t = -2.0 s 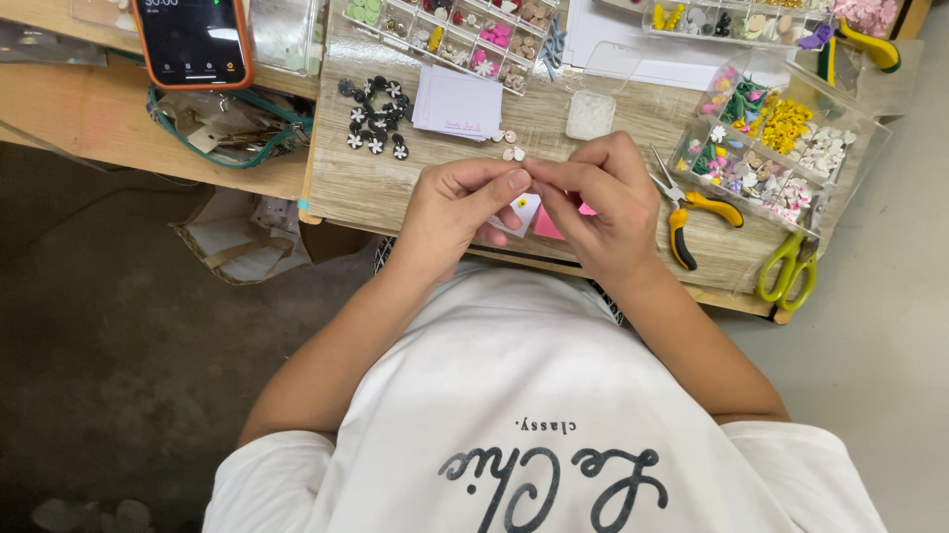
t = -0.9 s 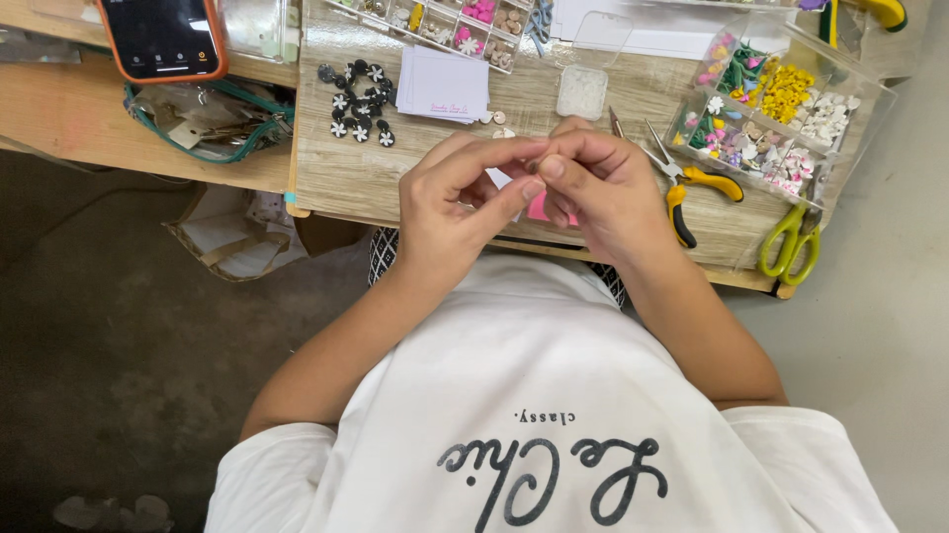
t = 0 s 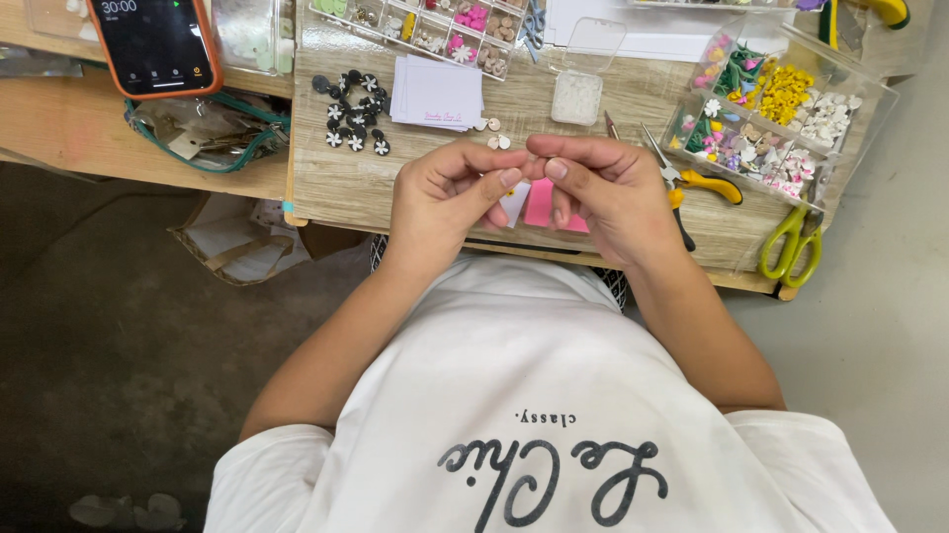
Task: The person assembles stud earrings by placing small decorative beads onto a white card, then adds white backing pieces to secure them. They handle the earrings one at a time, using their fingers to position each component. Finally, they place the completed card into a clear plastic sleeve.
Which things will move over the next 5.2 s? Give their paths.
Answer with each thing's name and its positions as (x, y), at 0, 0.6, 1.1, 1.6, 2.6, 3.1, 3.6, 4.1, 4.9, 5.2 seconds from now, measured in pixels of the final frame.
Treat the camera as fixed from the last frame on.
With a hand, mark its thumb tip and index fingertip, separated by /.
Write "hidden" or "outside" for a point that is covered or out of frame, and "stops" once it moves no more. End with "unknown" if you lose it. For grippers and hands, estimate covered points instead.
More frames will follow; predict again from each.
white earring card with yellow flower studs: (512, 201) (512, 201) (512, 201) (484, 197) (484, 207) (481, 163) (485, 160) (480, 174) (482, 163) (472, 144)
left hand: (518, 172)/(521, 154) (509, 152)/(525, 129) (481, 164)/(500, 155) (451, 201)/(452, 190) (461, 200)/(461, 194) (473, 170)/(470, 158) (473, 165)/(468, 152) (481, 172)/(476, 142) (487, 172)/(479, 125) (478, 154)/(460, 120)
right hand: (549, 165)/(536, 145) (567, 165)/(543, 130) (558, 169)/(547, 146) (499, 191)/(507, 170) (493, 196)/(502, 183) (509, 158)/(513, 155) (513, 155)/(517, 153) (508, 168)/(512, 168) (545, 139)/(528, 119) (537, 158)/(540, 139)

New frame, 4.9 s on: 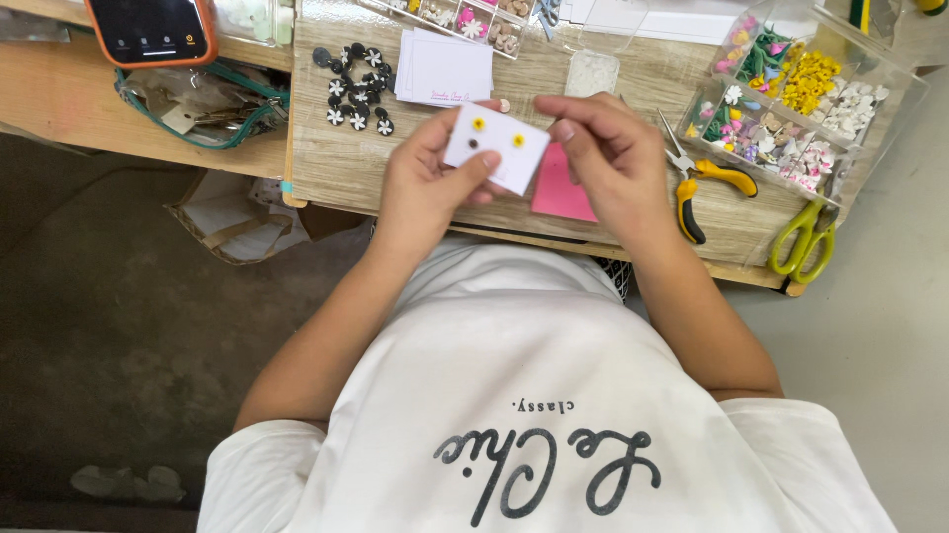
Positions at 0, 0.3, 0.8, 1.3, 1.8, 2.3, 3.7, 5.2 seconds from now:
white earring card with yellow flower studs: (495, 148) (485, 128) (507, 135) (519, 141) (515, 133) (549, 117) (553, 64) (591, 75)
dark brown stud earring: (473, 144) (459, 132) (484, 142) (494, 146) (487, 137) (516, 130) (516, 90) hidden
dark brown stud earring: hidden hidden hidden (535, 145) (530, 140) hidden (559, 89) hidden
left hand: (497, 157)/(490, 107) (489, 138)/(471, 101) (508, 146)/(496, 113) (517, 148)/(506, 115) (512, 140)/(496, 113) (555, 130)/(547, 117) (554, 91)/(545, 87) (589, 103)/(584, 98)
right hand: (560, 123)/(543, 102) (552, 144)/(555, 124) (526, 153)/(537, 135) (531, 148)/(568, 149) (550, 140)/(554, 134) (581, 123)/(586, 121) (605, 76)/(615, 75) (630, 62)/(635, 51)

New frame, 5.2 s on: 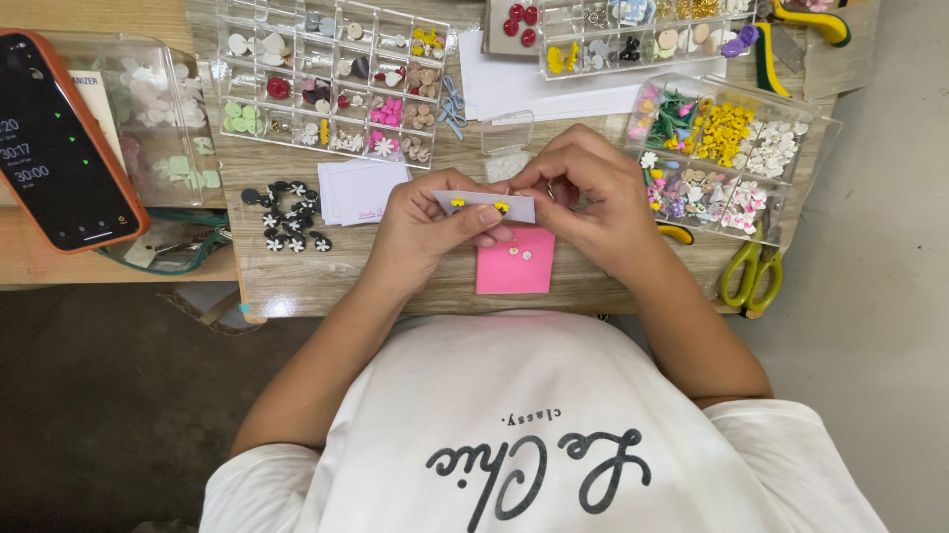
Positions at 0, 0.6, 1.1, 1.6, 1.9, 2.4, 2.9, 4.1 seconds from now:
white earring card with yellow flower studs: (483, 206) (483, 208) (502, 243) (514, 255) (511, 251) (504, 246) (496, 232) (498, 218)
left hand: (497, 213)/(494, 204) (496, 214)/(496, 201) (522, 248)/(517, 227) (527, 258)/(526, 239) (527, 256)/(526, 239) (522, 253)/(519, 235) (513, 243)/(511, 224) (509, 222)/(494, 209)
right hand: (516, 191)/(519, 181) (521, 189)/(524, 186) (548, 216)/(548, 209) (550, 227)/(545, 221) (552, 228)/(553, 221) (544, 231)/(542, 222) (532, 227)/(531, 219) (524, 217)/(525, 207)

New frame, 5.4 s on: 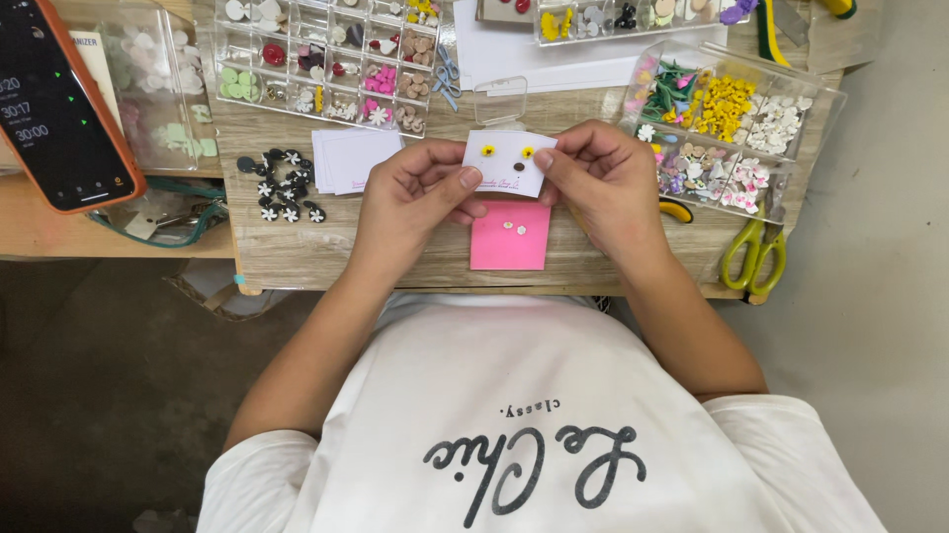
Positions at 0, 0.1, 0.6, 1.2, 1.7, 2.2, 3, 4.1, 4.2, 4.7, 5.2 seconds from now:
white earring card with yellow flower studs: (507, 163) (510, 167) (482, 184) (430, 207) (422, 212) (423, 204) (438, 206) (509, 210) stops
dark brown stud earring: (519, 166) (520, 171) (492, 189) (443, 214) (432, 218) (433, 211) (448, 215) (516, 222) stops
left hand: (477, 174)/(476, 159) (479, 180)/(478, 165) (452, 187)/(450, 175) (400, 204)/(398, 199) (389, 209)/(391, 201) (389, 202)/(391, 193) (408, 204)/(408, 194) (485, 202)/(488, 190) stops
right hand: (539, 155)/(545, 145) (542, 160)/(545, 152) (517, 180)/(518, 168) (520, 219)/(519, 215) (521, 184)/(522, 178) (500, 158)/(501, 154) (500, 163)/(513, 162) (507, 152)/(518, 152) (508, 155)/(517, 155) (500, 168)/(510, 165) (502, 176)/(507, 172)

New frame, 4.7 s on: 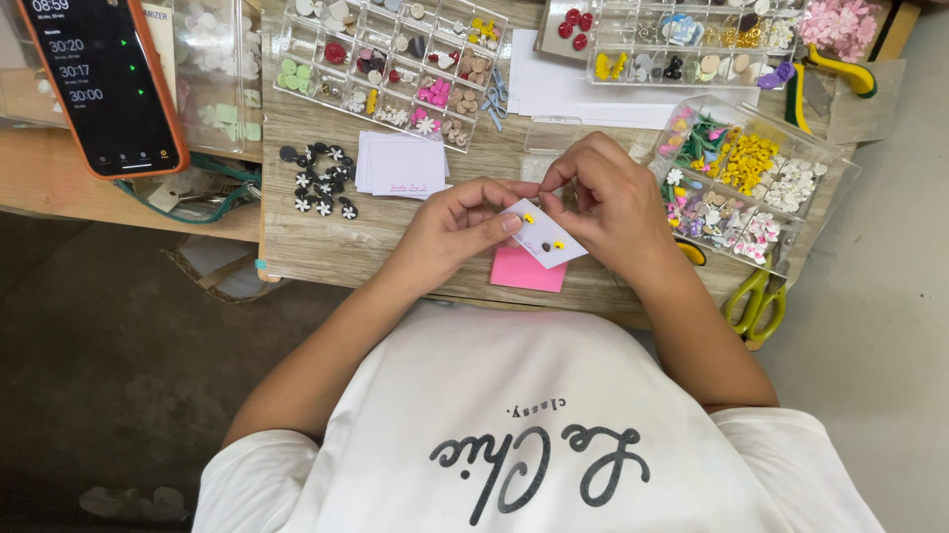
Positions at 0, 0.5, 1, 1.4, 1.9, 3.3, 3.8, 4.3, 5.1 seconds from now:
white earring card with yellow flower studs: (541, 234) (544, 231) (546, 245) (546, 246) (546, 255) (556, 240) (548, 213) (550, 232) (545, 248)
dark brown stud earring: (546, 246) (548, 244) (549, 259) (548, 261) (549, 271) (561, 253) (559, 221) (563, 240) (559, 255)
left hand: (516, 220)/(520, 212) (520, 216)/(524, 206) (512, 227)/(515, 216) (516, 232)/(516, 219) (519, 240)/(514, 223) (524, 221)/(517, 213) (515, 213)/(501, 213) (517, 227)/(509, 235) (524, 263)/(530, 237)
right hand: (543, 190)/(553, 189) (545, 198)/(551, 195) (537, 223)/(538, 215) (536, 228)/(538, 219) (533, 237)/(533, 226) (546, 240)/(542, 221) (576, 211)/(573, 203) (577, 242)/(577, 226) (568, 246)/(564, 236)

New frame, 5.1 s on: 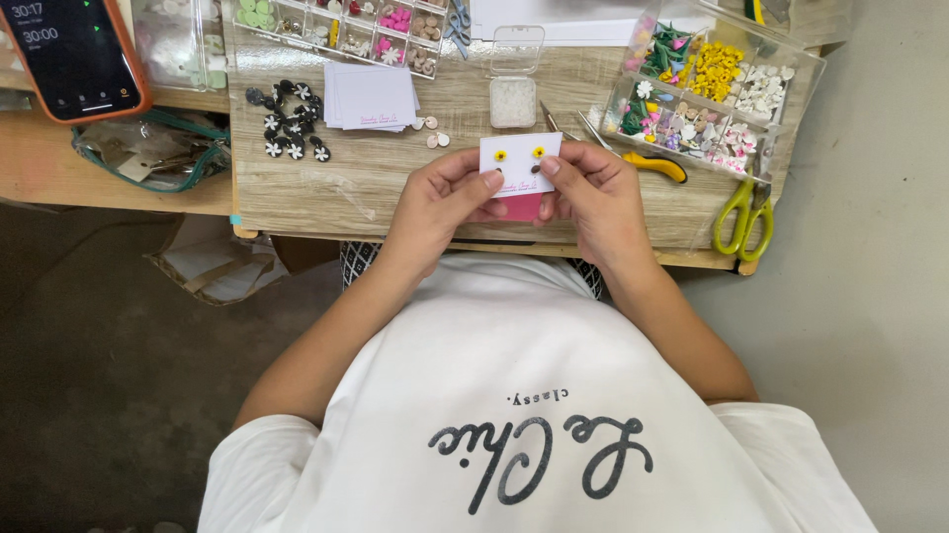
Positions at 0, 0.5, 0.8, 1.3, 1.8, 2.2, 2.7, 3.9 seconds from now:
white earring card with yellow flower studs: (520, 163) (499, 167) (482, 184) (426, 166) (425, 167) (459, 164) (480, 163) (482, 172)
dark brown stud earring: hidden hidden hidden hidden hidden (453, 187) hidden (475, 198)
dark brown stud earring: (535, 169) (514, 164) (488, 181) hidden hidden hidden hidden hidden
small white stud earring: hidden hidden hidden hidden hidden (524, 158) (503, 165) (496, 165)
left hand: (499, 175)/(505, 156) (484, 176)/(465, 113) (494, 189)/(489, 172) (427, 138)/(461, 145) (420, 138)/(476, 147) (458, 145)/(461, 138) (485, 151)/(475, 132) (485, 152)/(497, 142)
right hand: (543, 158)/(538, 152) (541, 154)/(538, 143) (528, 156)/(518, 139) (513, 177)/(514, 173) (528, 172)/(531, 161) (528, 169)/(520, 146) (499, 163)/(510, 148) (513, 155)/(517, 156)

